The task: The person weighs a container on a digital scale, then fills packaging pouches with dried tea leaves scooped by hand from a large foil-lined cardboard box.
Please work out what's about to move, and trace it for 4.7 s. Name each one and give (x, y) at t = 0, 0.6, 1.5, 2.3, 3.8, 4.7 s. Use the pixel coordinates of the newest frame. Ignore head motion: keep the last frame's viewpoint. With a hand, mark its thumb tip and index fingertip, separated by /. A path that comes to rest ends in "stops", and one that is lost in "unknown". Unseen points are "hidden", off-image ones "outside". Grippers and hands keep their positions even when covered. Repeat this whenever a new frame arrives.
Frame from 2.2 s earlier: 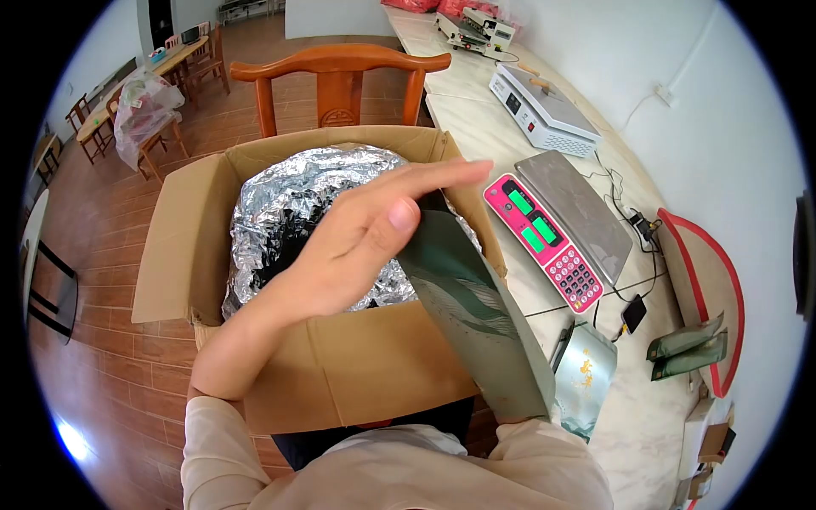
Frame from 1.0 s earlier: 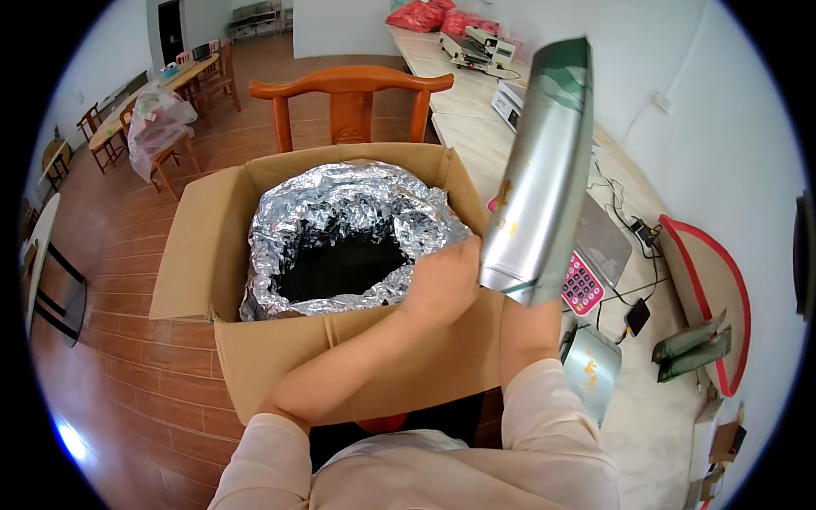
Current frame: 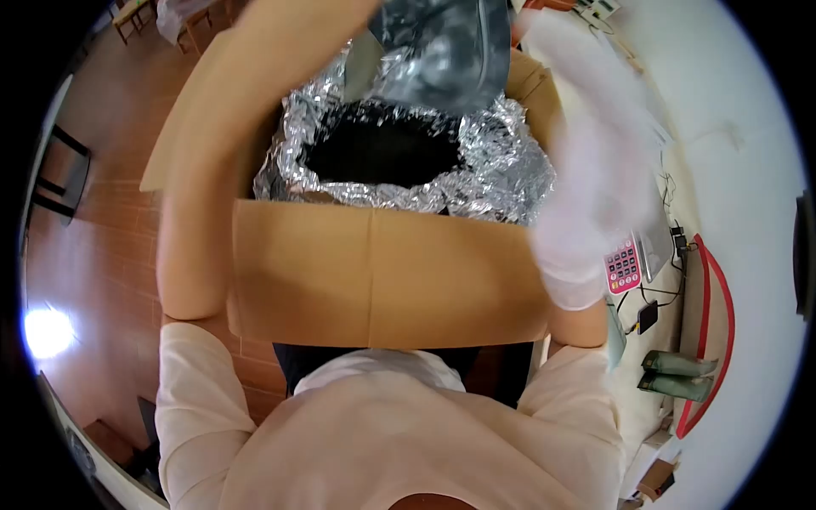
green and silver tea pouch: (427, 54) (356, 100) (341, 90) (336, 85) (361, 115) (340, 116)
silver foil liner bag: (402, 147) (391, 184) (394, 176) (403, 160) (418, 148) (401, 145)
left hand: outside (333, 59)/(350, 64) (313, 50)/(328, 47) (307, 34)/(326, 27) (339, 92)/(341, 92) (324, 98)/(330, 103)
right hand: (555, 92)/(525, 31) (453, 146)/(499, 118) (477, 88)/(480, 89) (320, 216)/(322, 195) (424, 209)/(431, 214) (388, 201)/(373, 170)

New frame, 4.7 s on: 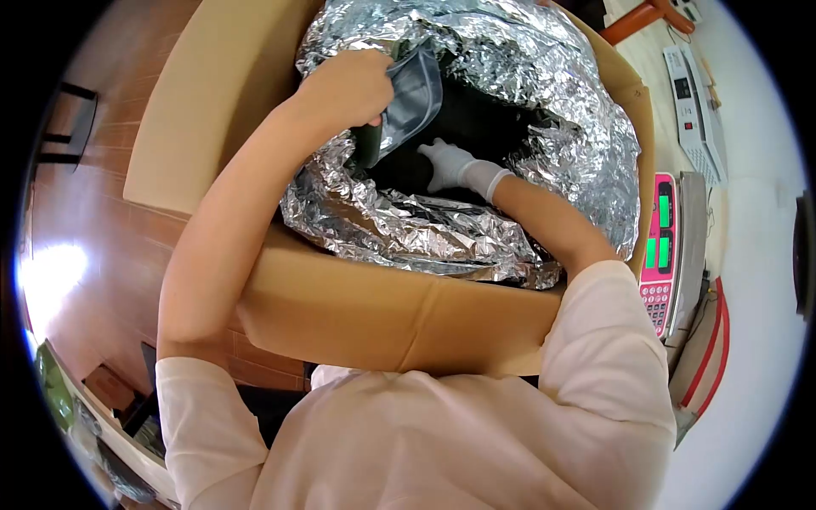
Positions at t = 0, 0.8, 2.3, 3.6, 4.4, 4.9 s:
green and silver tea pouch: (399, 108) (414, 132) (398, 116) (409, 137) (395, 123) (395, 114)
left hand: (379, 82)/(385, 86) (427, 96)/(430, 94) (389, 68)/(387, 71) (422, 90)/(419, 101) (394, 76)/(392, 90) (381, 66)/(382, 69)
right hand: (434, 194)/(421, 150) (510, 93)/(488, 68) (417, 190)/(389, 172) (499, 94)/(483, 69) (474, 105)/(464, 108) (433, 209)/(432, 163)

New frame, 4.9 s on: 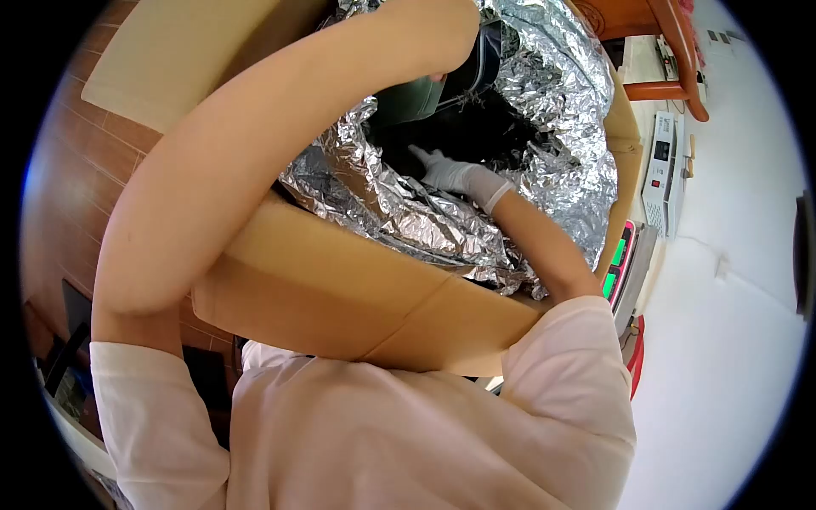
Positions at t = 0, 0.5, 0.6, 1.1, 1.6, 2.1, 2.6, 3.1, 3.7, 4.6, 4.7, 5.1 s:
green and silver tea pouch: (431, 89) (434, 87) (434, 87) (431, 92) (433, 113) (440, 69) (451, 82) (453, 92) (433, 94) (433, 110) (431, 109) (430, 102)
handful of dried tea leaves: hidden hidden hidden (505, 151) (517, 101) hidden hidden hidden (471, 150) hidden hidden hidden
left hand: (443, 36)/(437, 40) (448, 34)/(439, 34) (437, 39)/(433, 35) (452, 52)/(443, 60) (469, 72)/(469, 76) (463, 31)/(468, 27) (467, 23)/(456, 26) (485, 23)/(484, 28) (462, 42)/(459, 39) (466, 65)/(476, 47) (465, 65)/(474, 45) (461, 59)/(459, 59)
right hand: (407, 191)/(415, 145) (405, 183)/(402, 149) (404, 184)/(402, 152) (513, 145)/(493, 109) (542, 74)/(541, 60) (522, 110)/(506, 99) (365, 169)/(367, 121) (377, 185)/(367, 157) (474, 148)/(457, 123) (526, 99)/(506, 74) (529, 114)/(511, 88) (504, 129)/(506, 91)

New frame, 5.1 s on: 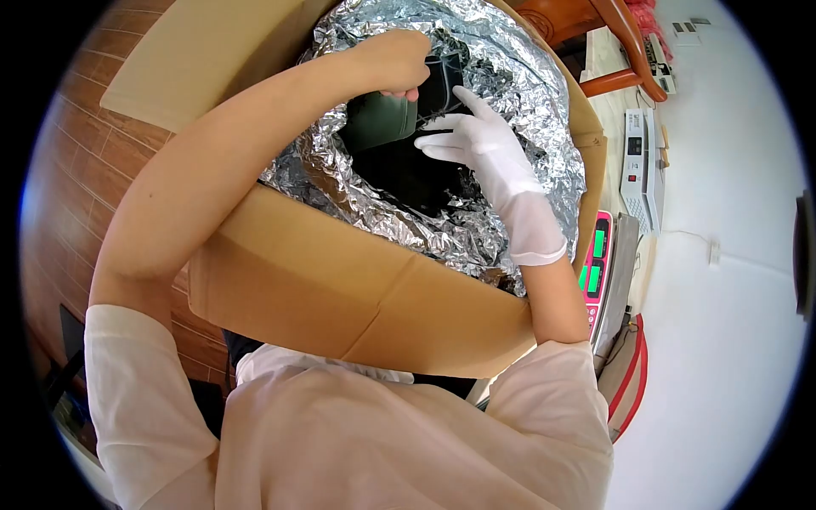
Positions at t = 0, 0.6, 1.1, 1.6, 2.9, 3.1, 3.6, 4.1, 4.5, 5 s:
green and silver tea pouch: (391, 112) (393, 114) (395, 122) (394, 102) (388, 108) (386, 108) (393, 123) (399, 115) (406, 95) (400, 113)
handful of dried tea leaves: hidden hidden hidden hidden (384, 164) (427, 151) (492, 105) hidden hidden hidden
left hand: (413, 71)/(414, 72) (416, 72)/(425, 66) (419, 82)/(433, 68) (396, 64)/(392, 69) (392, 64)/(386, 59) (394, 65)/(387, 64) (418, 86)/(421, 80) (409, 70)/(415, 57) (409, 53)/(409, 54) (419, 64)/(431, 57)
right hand: (455, 125)/(459, 96) (475, 104)/(466, 82) (477, 99)/(466, 73) (441, 139)/(440, 134) (388, 175)/(381, 163) (419, 154)/(406, 137) (487, 91)/(474, 76) (474, 82)/(453, 76) (492, 102)/(483, 104) (359, 195)/(361, 145)

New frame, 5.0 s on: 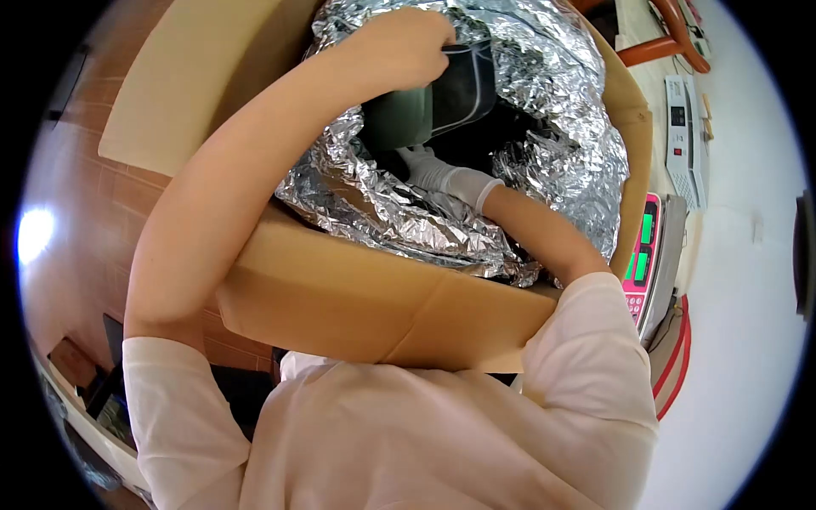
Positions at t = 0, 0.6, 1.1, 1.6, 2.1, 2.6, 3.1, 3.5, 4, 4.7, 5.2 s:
green and silver tea pouch: (418, 108) (415, 101) (411, 100) (419, 119) (415, 112) (439, 87) (458, 78) (519, 109) (735, 177) (711, 303) (709, 298)
handful of dried tea leaves: hidden hidden (448, 154) (535, 125) hidden hidden hidden hidden hidden hidden hidden
left hand: (430, 52)/(444, 42) (417, 47)/(424, 35) (412, 50)/(415, 50) (439, 72)/(448, 66) (431, 64)/(436, 53) (431, 46)/(441, 43) (456, 40)/(464, 23) outside (448, 9)/(462, 1) (444, 32)/(460, 30) (442, 34)/(455, 37)
right hand: (393, 188)/(390, 135) (389, 191)/(379, 162) (442, 150)/(426, 127) (542, 111)/(519, 78) (496, 75)/(478, 63) (540, 108)/(520, 91) (465, 135)/(494, 99) (588, 111)/(582, 111) (793, 259)/(791, 244) (743, 335)/(745, 331) (746, 331)/(748, 327)

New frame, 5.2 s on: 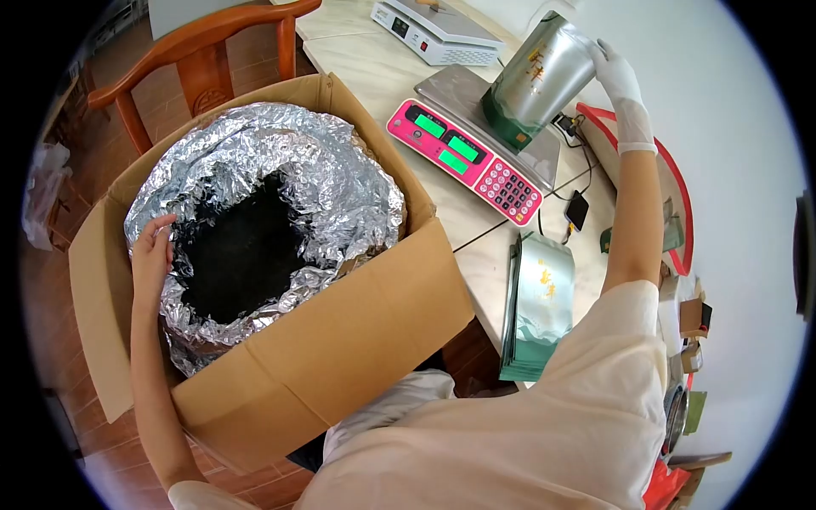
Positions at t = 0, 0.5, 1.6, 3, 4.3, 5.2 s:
green and silver tea pouch: (538, 82) (541, 83) (535, 72) (145, 136) (104, 138) (118, 131)
left hand: (165, 228)/(173, 219) (165, 228)/(174, 219) (168, 227)/(177, 220) (93, 222)/(136, 181) (78, 253)/(100, 208) (83, 242)/(110, 199)
right hand: (594, 47)/(597, 42) (609, 41)/(613, 42) (563, 19)/(570, 22) (155, 72)/(154, 66) unknown

